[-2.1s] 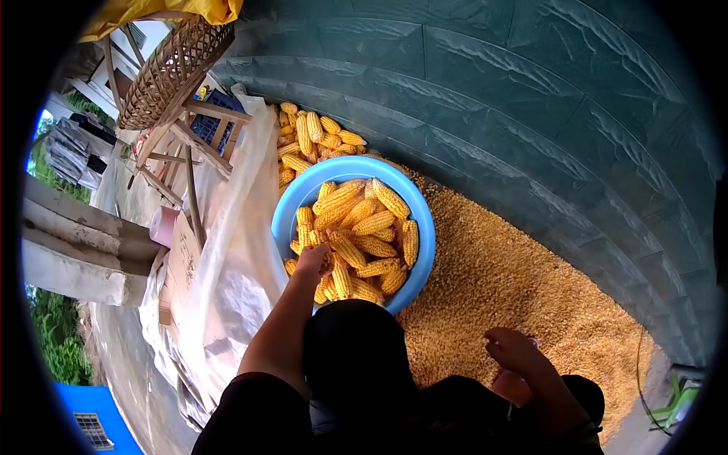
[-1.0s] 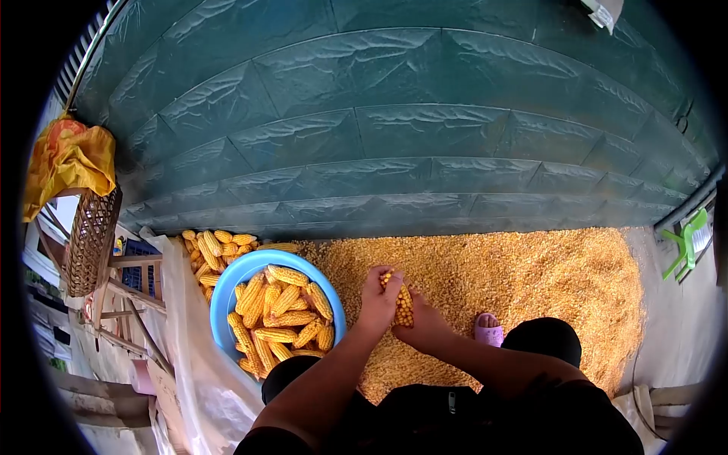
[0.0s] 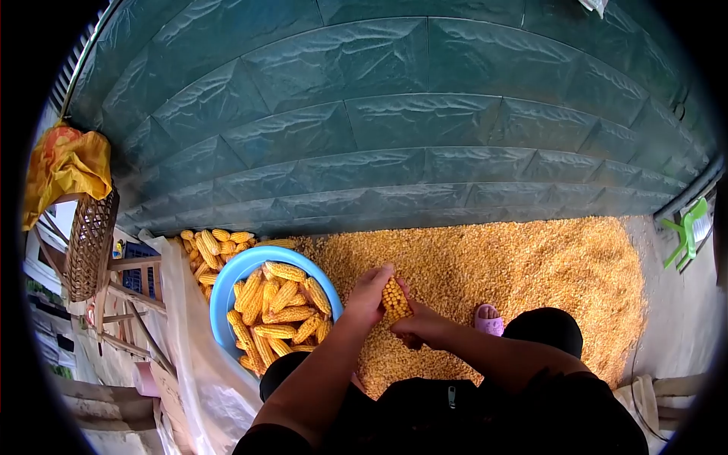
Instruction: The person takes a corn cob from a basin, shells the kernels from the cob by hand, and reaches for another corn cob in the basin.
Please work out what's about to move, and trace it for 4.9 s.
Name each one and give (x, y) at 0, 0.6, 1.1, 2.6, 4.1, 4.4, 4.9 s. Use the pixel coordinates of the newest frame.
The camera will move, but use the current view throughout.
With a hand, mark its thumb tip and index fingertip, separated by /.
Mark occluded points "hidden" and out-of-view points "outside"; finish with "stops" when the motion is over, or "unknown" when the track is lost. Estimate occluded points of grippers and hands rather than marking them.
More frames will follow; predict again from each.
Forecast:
right hand: (396, 330)/(393, 317) (394, 325)/(396, 325) (393, 328)/(402, 309) (396, 324)/(404, 307) (397, 322)/(399, 302) (397, 321)/(406, 299) (407, 322)/(414, 301)

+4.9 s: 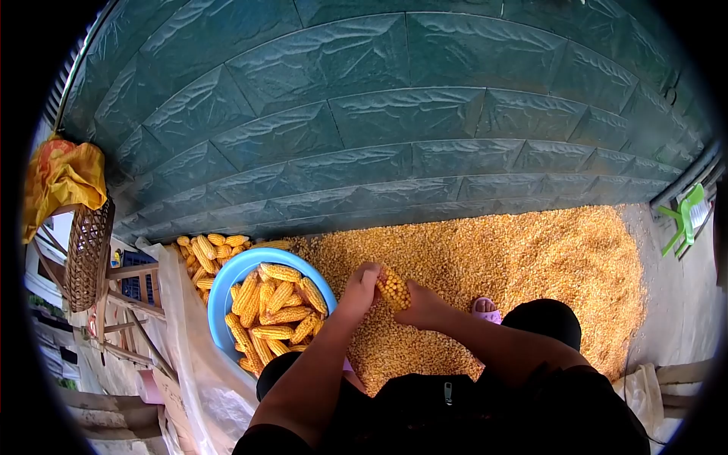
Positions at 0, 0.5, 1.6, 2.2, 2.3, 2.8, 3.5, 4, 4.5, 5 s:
yellow corn cob: (395, 291) (392, 299) (400, 294) (401, 301) (400, 302) (408, 306) (410, 305) (403, 305) (395, 299) (398, 300)
left hand: (374, 264)/(379, 277) (374, 259)/(388, 268) (378, 270)/(402, 282) (381, 279)/(408, 285) (379, 280)/(408, 284) (387, 283)/(414, 292) (392, 281)/(417, 291) (386, 279)/(409, 284) (377, 273)/(404, 277) (383, 273)/(408, 277)
right hand: (400, 318)/(407, 296) (388, 316)/(385, 308) (392, 268)/(407, 282) (401, 274)/(407, 285) (400, 274)/(406, 284) (405, 265)/(406, 278) (413, 263)/(410, 279) (401, 270)/(404, 279) (395, 276)/(397, 282) (409, 271)/(404, 280)

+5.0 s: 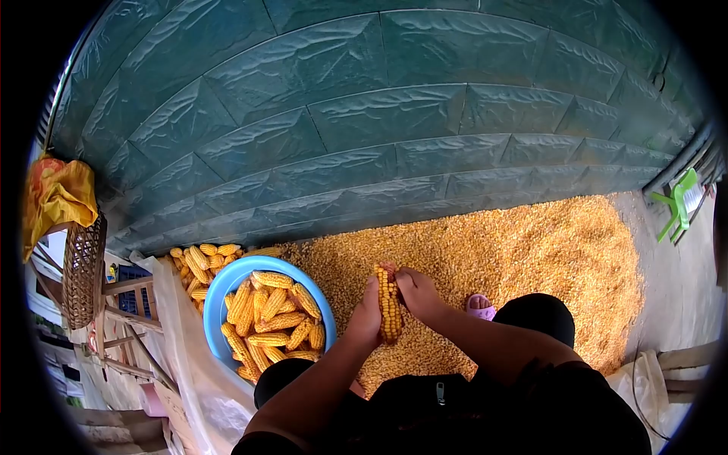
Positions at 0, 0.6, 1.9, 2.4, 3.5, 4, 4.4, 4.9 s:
left hand: (371, 277)/(397, 279) (374, 278)/(395, 287) (370, 275)/(391, 285) (365, 274)/(390, 284) (370, 268)/(380, 279) stops
right hand: (397, 273)/(394, 282) (398, 265)/(389, 278) (397, 273)/(391, 286) (395, 269)/(390, 282) (375, 305)/(385, 286) (378, 306)/(389, 282) (380, 310)/(389, 278) (380, 313)/(390, 276)

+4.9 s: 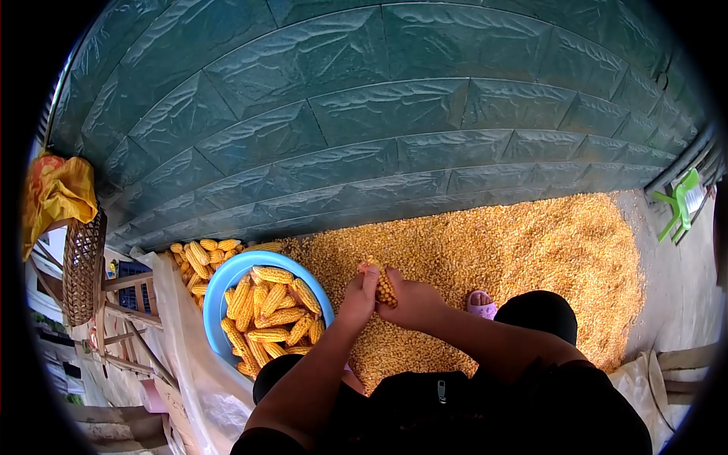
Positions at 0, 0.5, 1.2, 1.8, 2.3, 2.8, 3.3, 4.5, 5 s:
yellow corn cob: (384, 289) (386, 281) (387, 284) (391, 282) (387, 287) (393, 285) (400, 259) (396, 280) (400, 280)
left hand: (374, 266)/(378, 280) (366, 271)/(377, 277) (374, 267)/(385, 280) (371, 269)/(385, 274) (374, 271)/(384, 274) (359, 259)/(363, 256) (378, 272)/(394, 277) (403, 287)/(403, 293) (381, 275)/(403, 282)
right hand: (381, 308)/(390, 272) (383, 302)/(393, 272) (388, 304)/(398, 278) (389, 297)/(397, 275) (383, 302)/(391, 285) (390, 293)/(395, 280) (406, 240)/(403, 239) (392, 259)/(390, 256) (405, 246)/(395, 253)

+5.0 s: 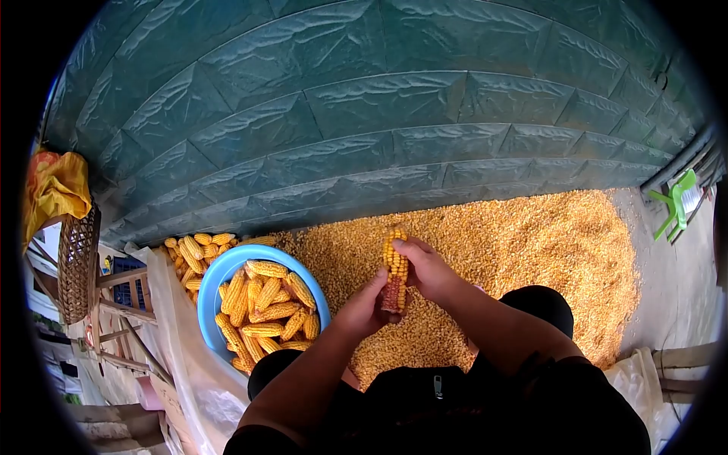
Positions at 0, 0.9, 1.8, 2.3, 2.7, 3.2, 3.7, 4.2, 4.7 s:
yellow corn cob: (396, 274) (395, 276) (396, 274) (399, 275) (397, 276) (387, 263) stops
left hand: (376, 268)/(399, 276) (390, 273)/(401, 288) (408, 288)/(405, 292) (382, 269)/(403, 286) (410, 287)/(407, 290) (400, 291)/(399, 279) (396, 295)/(394, 280) stops
right hand: (401, 240)/(391, 246) (395, 243)/(386, 248) (396, 247)/(384, 252) (404, 237)/(390, 246) (398, 246)/(389, 251) (377, 269)/(379, 267) (376, 277)/(378, 274) (382, 272)/(376, 270) (384, 262)/(379, 266)

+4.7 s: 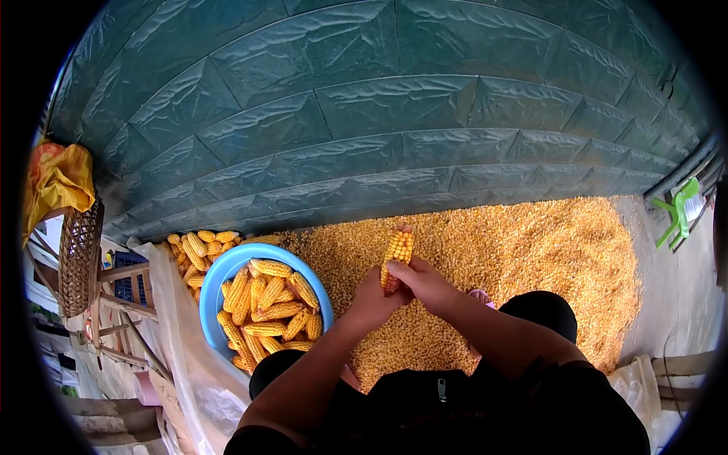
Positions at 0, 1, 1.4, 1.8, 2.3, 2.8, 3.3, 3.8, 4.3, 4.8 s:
left hand: (404, 294)/(399, 279) (409, 293)/(405, 282) (409, 293)/(402, 284) (410, 290)/(405, 281) (409, 291)/(406, 282) (410, 290)/(406, 280) (407, 291)/(402, 283) (400, 287)/(399, 279) (404, 289)/(403, 296) (401, 289)/(401, 302)

